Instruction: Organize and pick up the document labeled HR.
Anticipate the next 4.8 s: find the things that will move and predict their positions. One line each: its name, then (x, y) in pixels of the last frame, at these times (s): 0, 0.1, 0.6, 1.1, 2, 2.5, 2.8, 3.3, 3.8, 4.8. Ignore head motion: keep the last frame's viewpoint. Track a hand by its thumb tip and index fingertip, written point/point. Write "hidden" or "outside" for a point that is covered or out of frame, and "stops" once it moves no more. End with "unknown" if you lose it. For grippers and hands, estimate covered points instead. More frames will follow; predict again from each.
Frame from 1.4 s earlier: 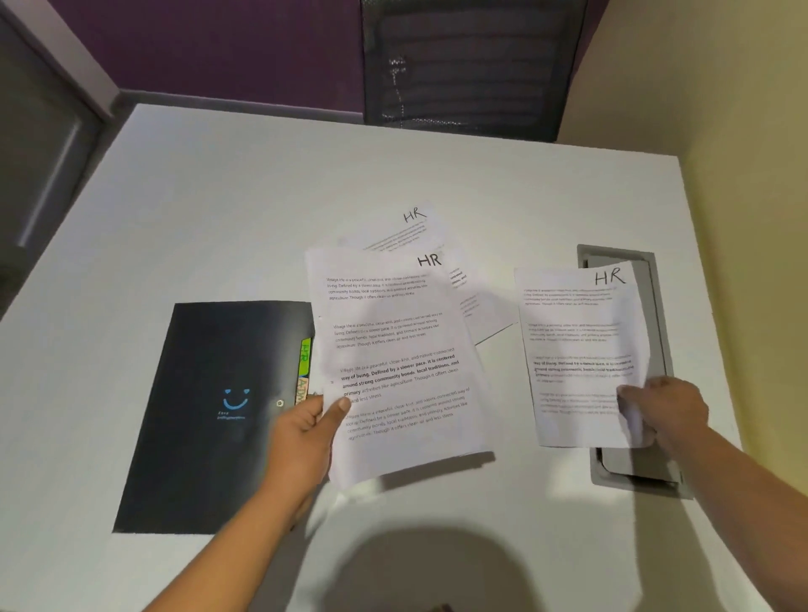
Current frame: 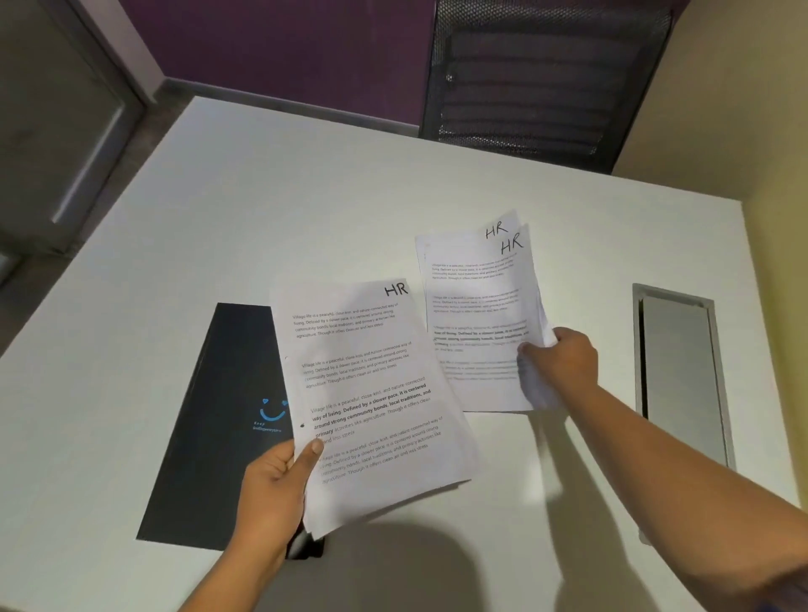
white printed papers marked HR: (371, 397) (375, 399) (413, 421) (415, 429) (625, 402) hidden hidden hidden hidden hidden
white printed sheet marked HR: (490, 326) (497, 330) (540, 462) (568, 558) (597, 555) (588, 464) (588, 444) (548, 397) (565, 456) (542, 536)
white printed sheet marked HR: (477, 303) (482, 308) (556, 439) (624, 548) (701, 528) hidden hidden hidden hidden hidden
black smiley-face folder: (234, 423) (234, 423) (234, 423) (234, 423) (234, 423) (234, 423) (234, 423) (234, 423) (234, 423) (259, 418)
left hand: (320, 444)/(332, 436) (321, 444)/(334, 436) (402, 496)/(411, 477) (466, 522)/(471, 481) (546, 514)/(558, 488) (533, 452)/(537, 426) (523, 435)/(538, 421) (489, 422)/(497, 411) (468, 487)/(481, 494) (320, 498)/(273, 450)
right hand: (526, 349)/(537, 352) (553, 342)/(555, 349) (601, 510)/(588, 497) outside/(602, 586) (647, 534)/(663, 511) (616, 479)/(640, 456) (611, 452)/(641, 435) (580, 435)/(583, 421) (623, 484)/(612, 481) (605, 570)/(589, 571)

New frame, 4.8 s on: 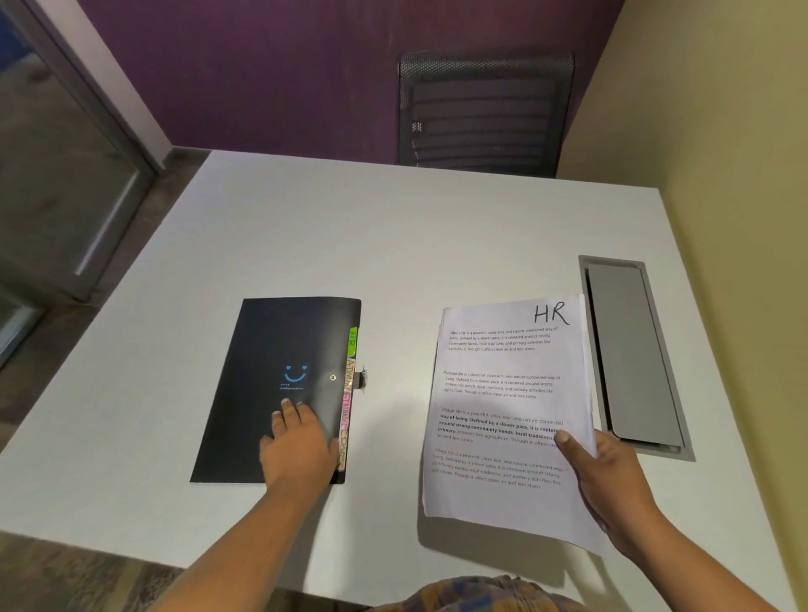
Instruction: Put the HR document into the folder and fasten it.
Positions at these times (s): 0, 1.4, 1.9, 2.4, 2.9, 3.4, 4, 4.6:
white printed sheet marked HR: (511, 419) (544, 351) (524, 367) (503, 363) hidden hidden hidden hidden
black smiley-face folder: (283, 386) (424, 363) (431, 360) (463, 365) (468, 373) (455, 384) (469, 378) (467, 381)
left hand: (339, 431)/(299, 399) (445, 391)/(453, 372) (462, 390)/(468, 381) (487, 399)/(499, 379) (528, 403)/(517, 382) (453, 430)/(431, 362) (478, 432)/(444, 368) (477, 434)/(443, 369)
right hand: (558, 432)/(548, 437) (590, 373)/(578, 378) (563, 382)/(549, 395) (507, 383)/(504, 393) (547, 385)/(547, 400) (574, 409)/(570, 420) (524, 365)/(548, 371) (516, 373)/(546, 364)

